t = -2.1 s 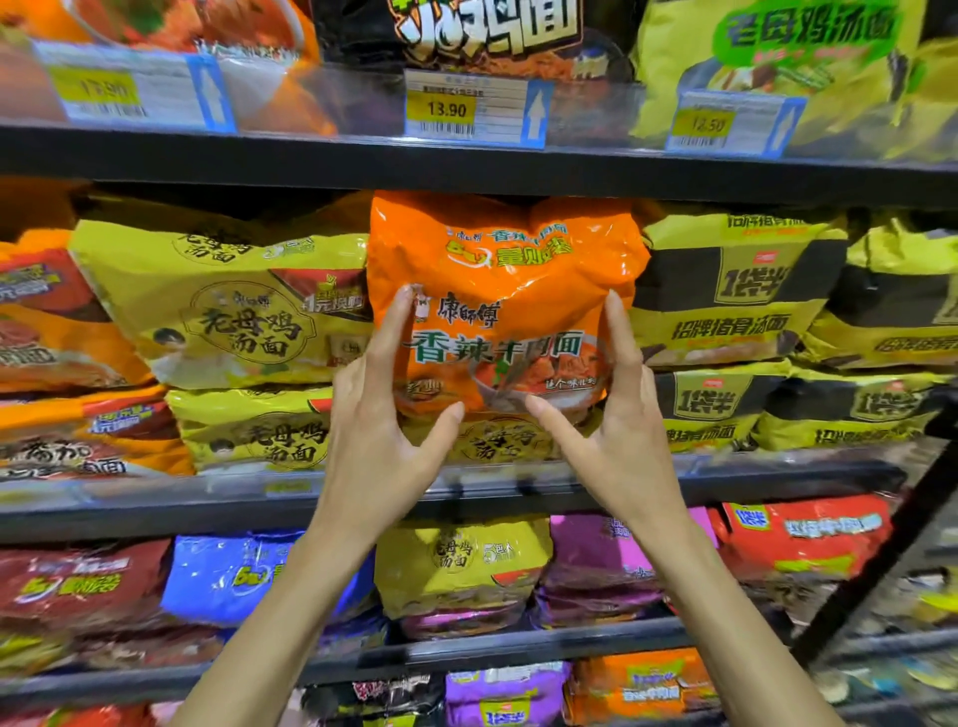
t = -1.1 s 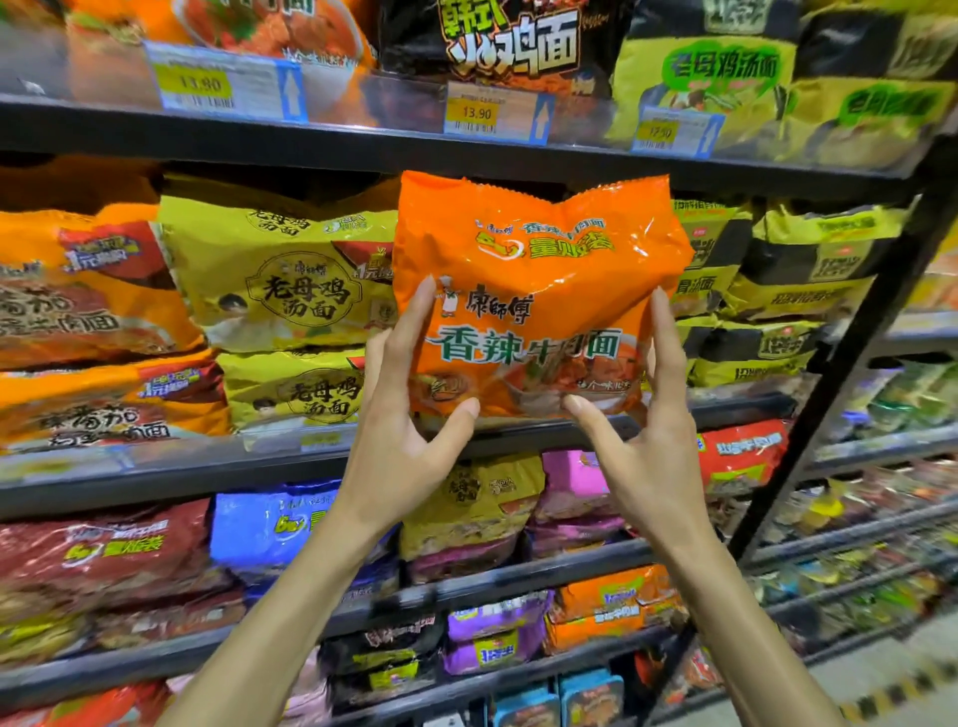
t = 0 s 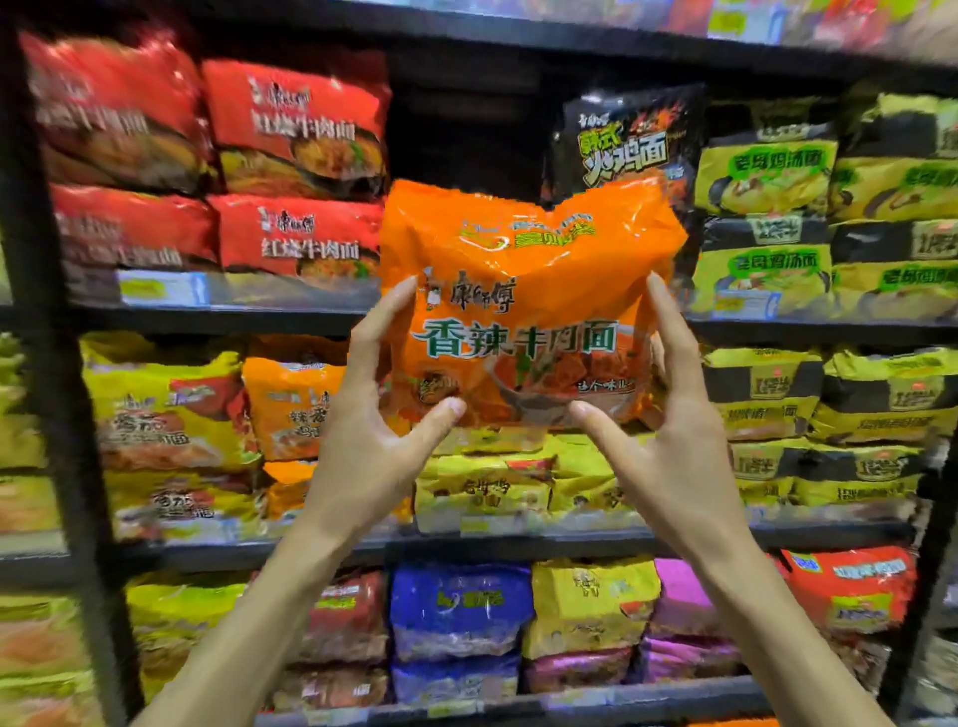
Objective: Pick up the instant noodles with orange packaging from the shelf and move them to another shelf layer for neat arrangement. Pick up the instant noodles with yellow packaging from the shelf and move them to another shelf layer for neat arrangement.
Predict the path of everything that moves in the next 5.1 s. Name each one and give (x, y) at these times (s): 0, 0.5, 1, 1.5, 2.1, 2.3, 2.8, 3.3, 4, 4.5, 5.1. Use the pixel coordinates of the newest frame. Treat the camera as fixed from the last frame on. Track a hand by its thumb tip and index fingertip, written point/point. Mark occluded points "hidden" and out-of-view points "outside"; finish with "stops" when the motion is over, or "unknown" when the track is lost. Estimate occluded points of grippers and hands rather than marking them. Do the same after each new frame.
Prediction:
orange instant noodle multipack: (527, 307) (432, 147) (451, 111) (458, 125) (467, 144) stops
left hand: (463, 400)/(411, 285) (379, 237)/(330, 125) (409, 182)/(368, 86) (409, 202)/(388, 110) (424, 182)/(404, 104) (427, 173)/(406, 99) (427, 176)/(405, 103) (414, 177)/(401, 107) (405, 190)/(391, 124) (427, 302)/(423, 256) (457, 434)/(458, 386)
right hand: (573, 407)/(652, 280) (490, 242)/(536, 122) (497, 185)/(539, 83) (494, 200)/(530, 117) (493, 196)/(533, 117) (492, 190)/(539, 117) (495, 187)/(540, 125) (497, 188)/(537, 121) (493, 207)/(529, 135) (497, 345)/(513, 294) (527, 476)/(538, 415)

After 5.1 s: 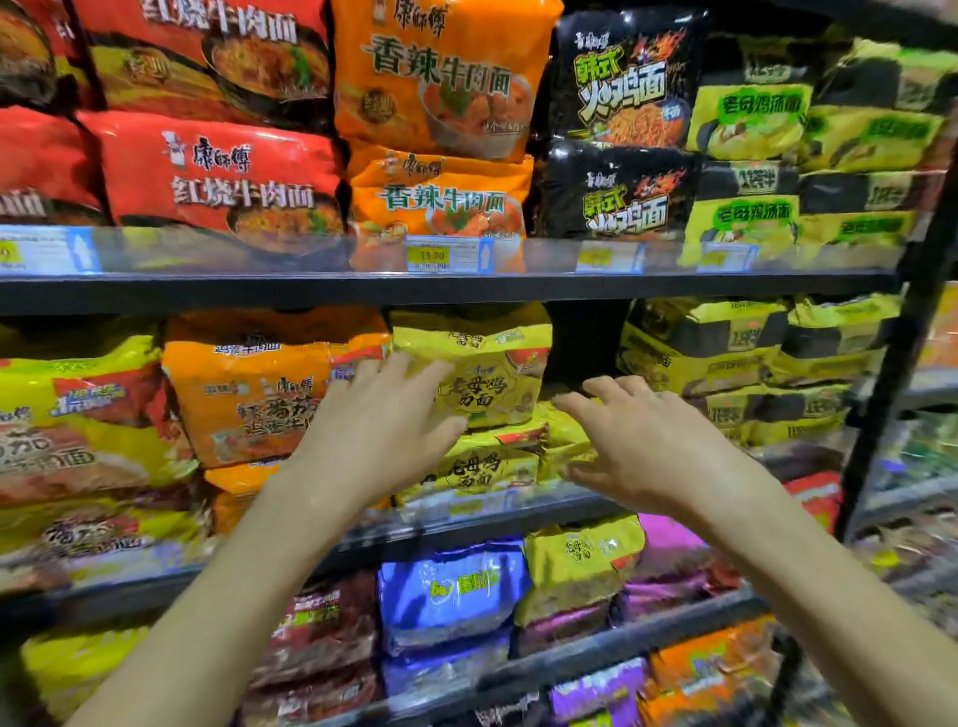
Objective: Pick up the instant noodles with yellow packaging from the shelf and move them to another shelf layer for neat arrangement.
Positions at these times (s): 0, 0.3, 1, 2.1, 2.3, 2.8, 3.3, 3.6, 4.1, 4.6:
yellow instant noodle multipack: (579, 567) (579, 567) (579, 567) (579, 567) (581, 559) (596, 573) (596, 575) (607, 588) (645, 615) (701, 619)
left hand: (466, 416)/(455, 359) (509, 474)/(488, 416) (620, 626)/(578, 567) (563, 623)/(533, 568) (574, 615)/(538, 566) (598, 640)/(557, 587) (592, 640)/(552, 582) (611, 664)/(566, 598) (644, 683)/(589, 619) (678, 700)/(636, 622)
right hand: (551, 457)/(550, 385) (620, 503)/(614, 436) (741, 629)/(712, 561) (623, 607)/(631, 539) (607, 615)/(622, 544) (624, 626)/(641, 557) (621, 628)/(637, 555) (640, 629)/(651, 556) (682, 651)/(685, 567) (750, 659)/(752, 564)

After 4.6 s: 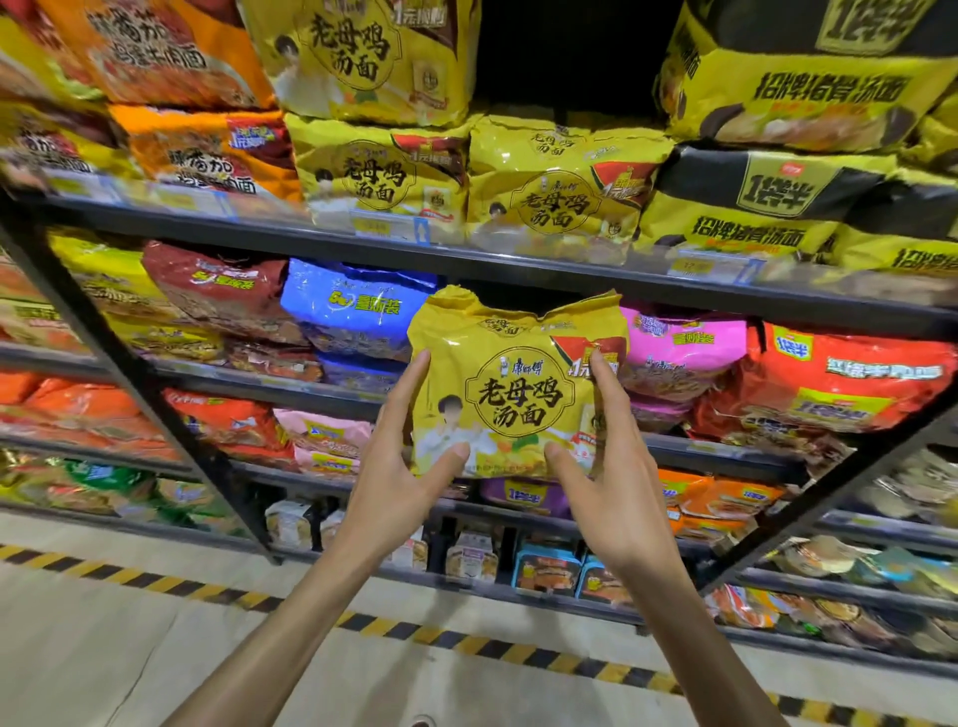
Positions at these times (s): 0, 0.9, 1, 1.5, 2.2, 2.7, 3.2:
yellow instant noodle multipack: (515, 385) (601, 79) (597, 60) (591, 26) (582, 34) stops
left hand: (459, 442)/(427, 354) (500, 184)/(461, 19) (498, 160)/outside (495, 126)/outside (515, 105)/outside (502, 93)/outside (506, 117)/outside
right hand: (548, 440)/(596, 346) (645, 183)/outside (642, 157)/outside (617, 135)/outside (614, 105)/outside (603, 104)/outside (605, 107)/outside

